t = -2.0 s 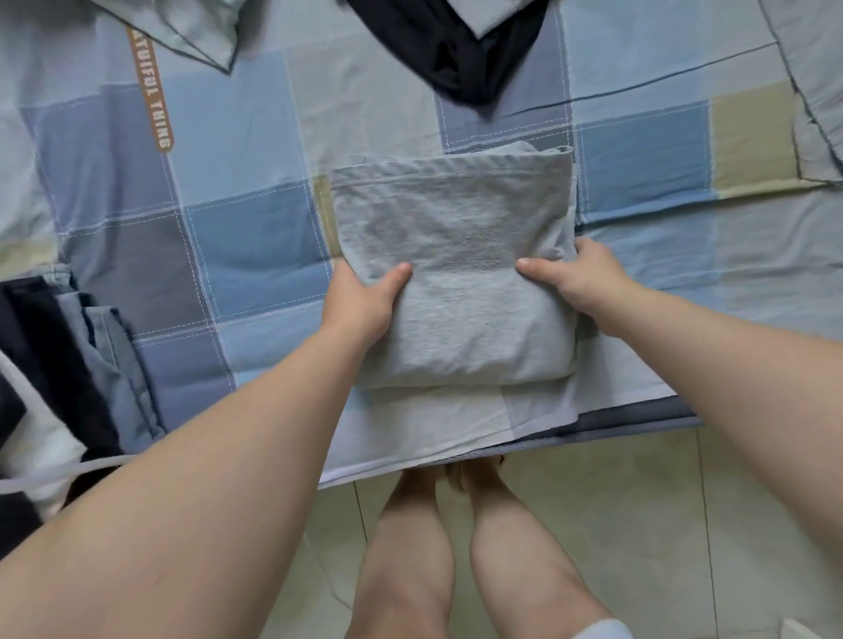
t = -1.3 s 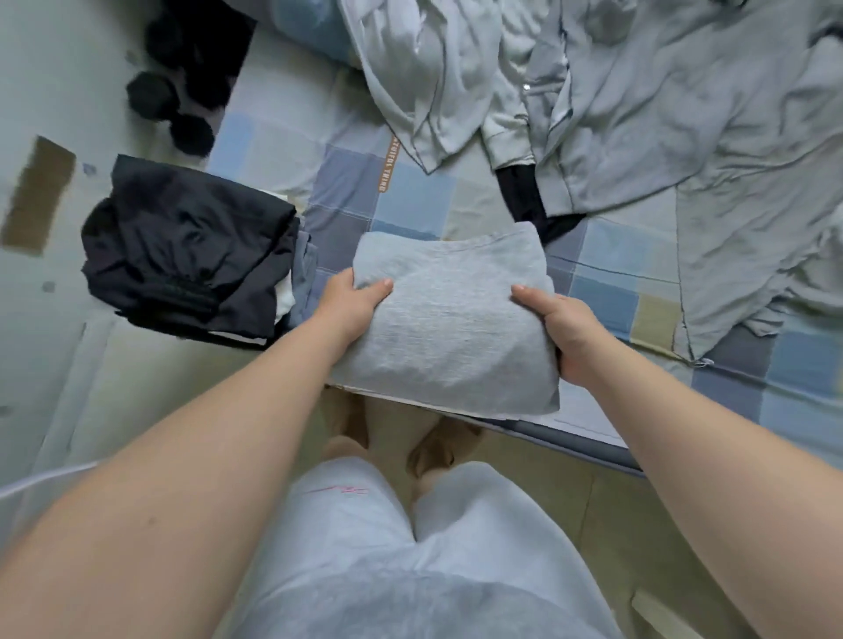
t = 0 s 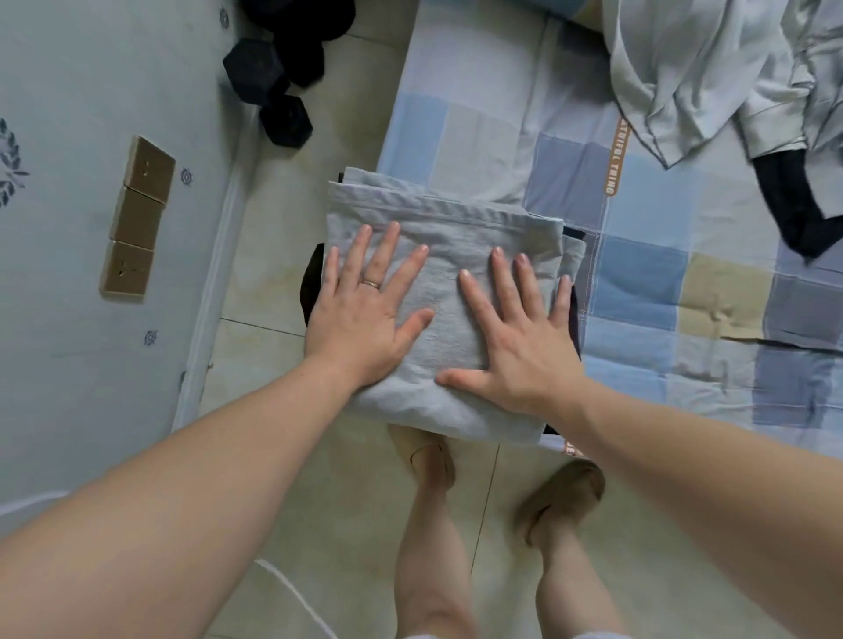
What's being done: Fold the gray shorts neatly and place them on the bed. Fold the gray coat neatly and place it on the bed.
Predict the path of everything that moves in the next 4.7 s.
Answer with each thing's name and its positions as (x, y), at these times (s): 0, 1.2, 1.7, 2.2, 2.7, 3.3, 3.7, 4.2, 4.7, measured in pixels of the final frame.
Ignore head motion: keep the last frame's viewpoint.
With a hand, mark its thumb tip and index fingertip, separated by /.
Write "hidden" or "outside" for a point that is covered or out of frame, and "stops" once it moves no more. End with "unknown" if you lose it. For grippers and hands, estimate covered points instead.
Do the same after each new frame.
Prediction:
folded gray shorts: (444, 311) (376, 285) (376, 285) (376, 285) (376, 285) (376, 285) (376, 285) hidden hidden
gray zip jacket with striped sleeves: (829, 79) (829, 79) (829, 79) (829, 79) (829, 79) outside outside outside hidden
left hand: (428, 309)/(418, 245) outside outside outside (828, 222)/(838, 181) outside unknown
right hand: (436, 371)/(468, 269) outside outside outside outside outside unknown

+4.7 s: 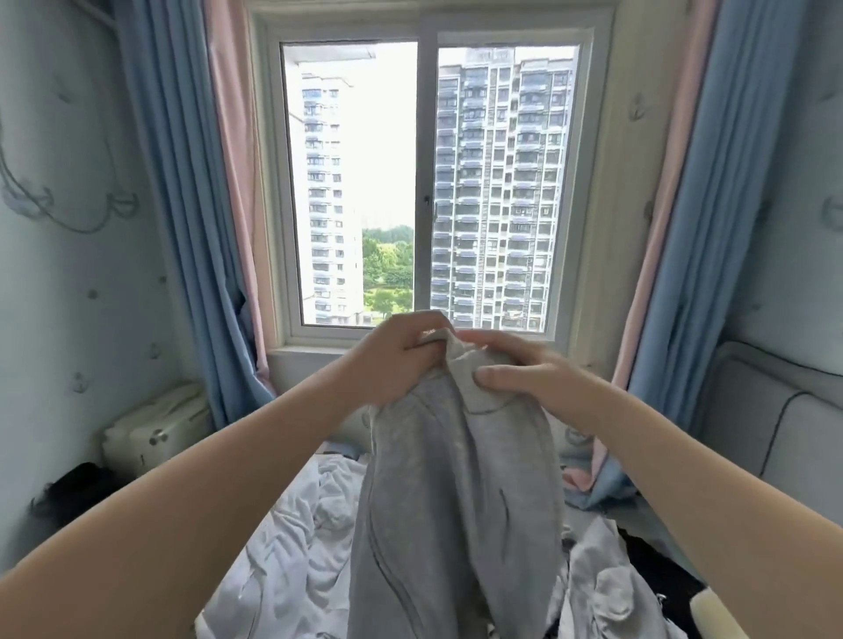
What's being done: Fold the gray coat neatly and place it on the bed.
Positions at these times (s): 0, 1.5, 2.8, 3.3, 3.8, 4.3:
gray zip jacket with striped sleeves: (458, 514) (480, 543) (495, 595) (459, 620) outside (471, 623)
left hand: (446, 345)/(451, 350) (445, 349)/(437, 371) (459, 429)/(445, 447) (473, 383)/(468, 407) (490, 482)/(484, 489) (508, 406)/(506, 419)
right hand: (471, 375)/(456, 345) (564, 328)/(567, 322) (551, 401)/(549, 411) (497, 467)/(493, 496) (583, 441)/(568, 469) (499, 550)/(497, 537)

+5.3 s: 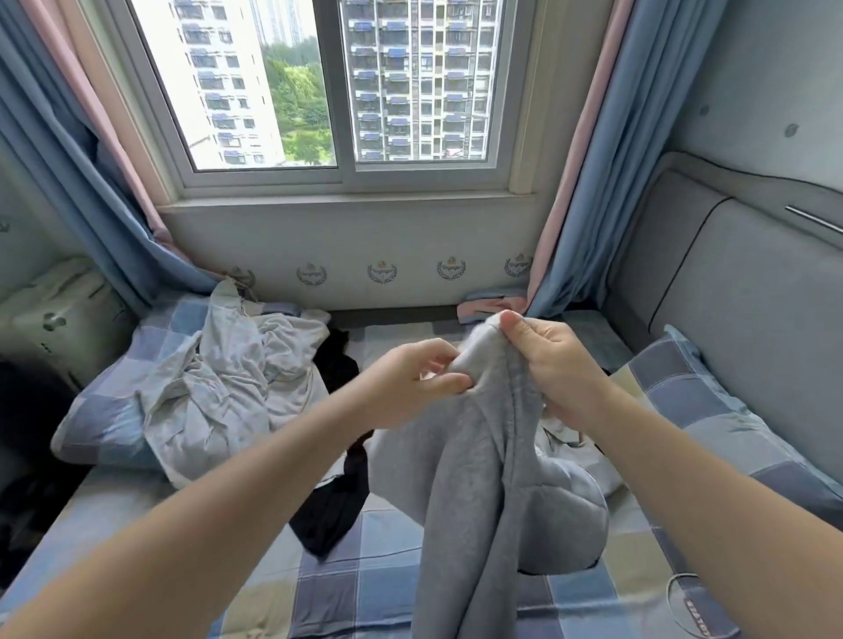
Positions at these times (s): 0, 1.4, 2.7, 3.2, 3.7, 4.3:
gray zip jacket with striped sleeves: (485, 481) (407, 469) (444, 497) (362, 518) (489, 527) (408, 522)
left hand: (466, 384)/(467, 377) (394, 295)/(392, 308) (445, 344)/(446, 361) (372, 353)/(366, 366) (429, 441)/(422, 460) (442, 338)/(428, 362)
right hand: (504, 312)/(483, 342) (484, 427)/(499, 443) (567, 368)/(597, 358) (457, 393)/(442, 399) (527, 361)/(504, 385) (450, 440)/(446, 444)

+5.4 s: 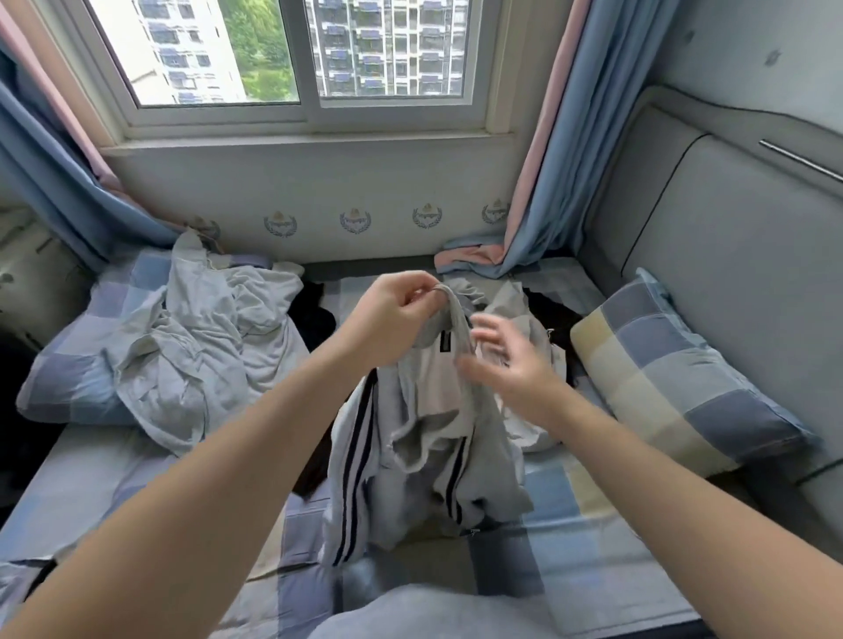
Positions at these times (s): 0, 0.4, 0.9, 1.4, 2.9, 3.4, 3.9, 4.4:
gray zip jacket with striped sleeves: (421, 441) (361, 460) (401, 430) (387, 430) (308, 608) outside outside (391, 562)
left hand: (442, 292)/(444, 307) (368, 299)/(353, 298) (289, 328)/(310, 335) (357, 252)/(353, 283) (23, 558)/outside outside outside (192, 454)/(187, 472)
right hand: (454, 354)/(466, 321) (433, 329)/(428, 331) (416, 289)/(424, 276) (453, 419)/(419, 318) (424, 520)/(447, 486) outside outside (520, 387)/(521, 413)

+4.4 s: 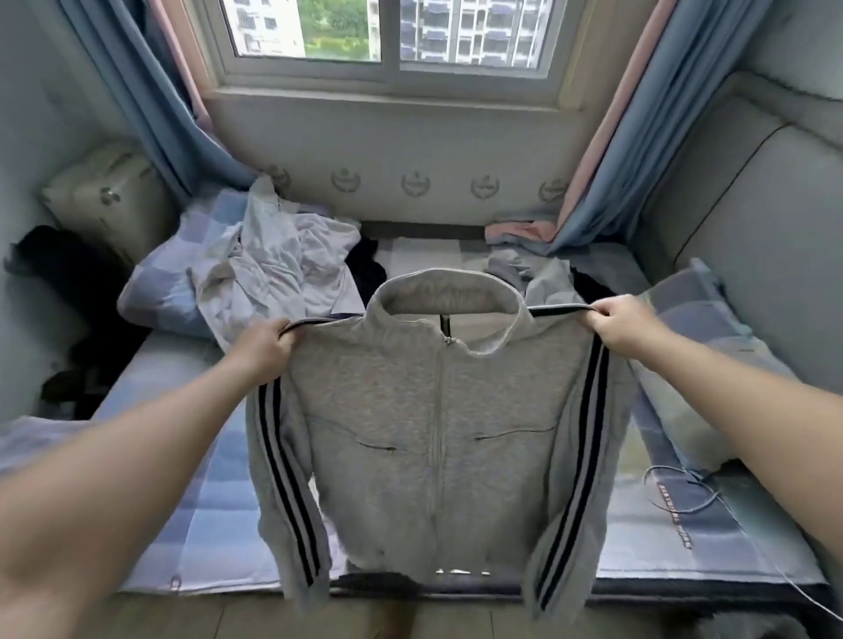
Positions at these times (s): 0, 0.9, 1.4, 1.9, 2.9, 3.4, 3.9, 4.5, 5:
gray zip jacket with striped sleeves: (439, 455) (411, 411) (411, 411) (411, 412) (406, 424) (403, 419) (443, 410) (465, 397) (465, 397)
left hand: (299, 329)/(292, 344) (382, 342)/(376, 325) (392, 500)/(389, 474) (353, 517)/(363, 504) (399, 527)/(396, 518) (470, 497)/(465, 490) (566, 417)/(564, 403) (529, 421)/(518, 392) (512, 433)/(509, 426)
right hand: (579, 311)/(578, 332) (432, 340)/(443, 322) (458, 477)/(462, 450) (481, 506)/(479, 499) (488, 524)/(499, 491) (500, 493)/(503, 499) (622, 403)/(613, 395) (609, 387)/(623, 386) (564, 432)/(563, 429)

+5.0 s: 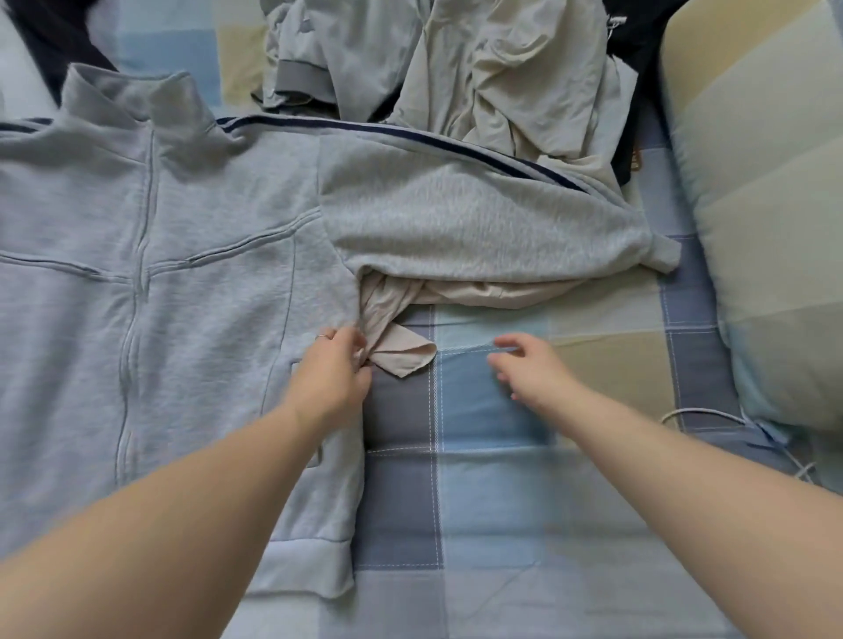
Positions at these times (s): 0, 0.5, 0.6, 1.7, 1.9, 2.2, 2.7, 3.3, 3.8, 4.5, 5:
gray zip jacket with striped sleeves: (132, 343) (94, 369) (89, 374) (58, 370) (42, 364) outside (54, 323) (43, 255) (76, 259) (223, 315) (223, 315)
left hand: (364, 367)/(363, 348) (225, 599)/(240, 538) (218, 591)/(237, 540) outside outside outside outside outside outside outside outside
right hand: (486, 359)/(490, 343) (313, 539)/(347, 519) (313, 547)/(341, 540) outside/(30, 466) outside outside outside outside outside outside outside

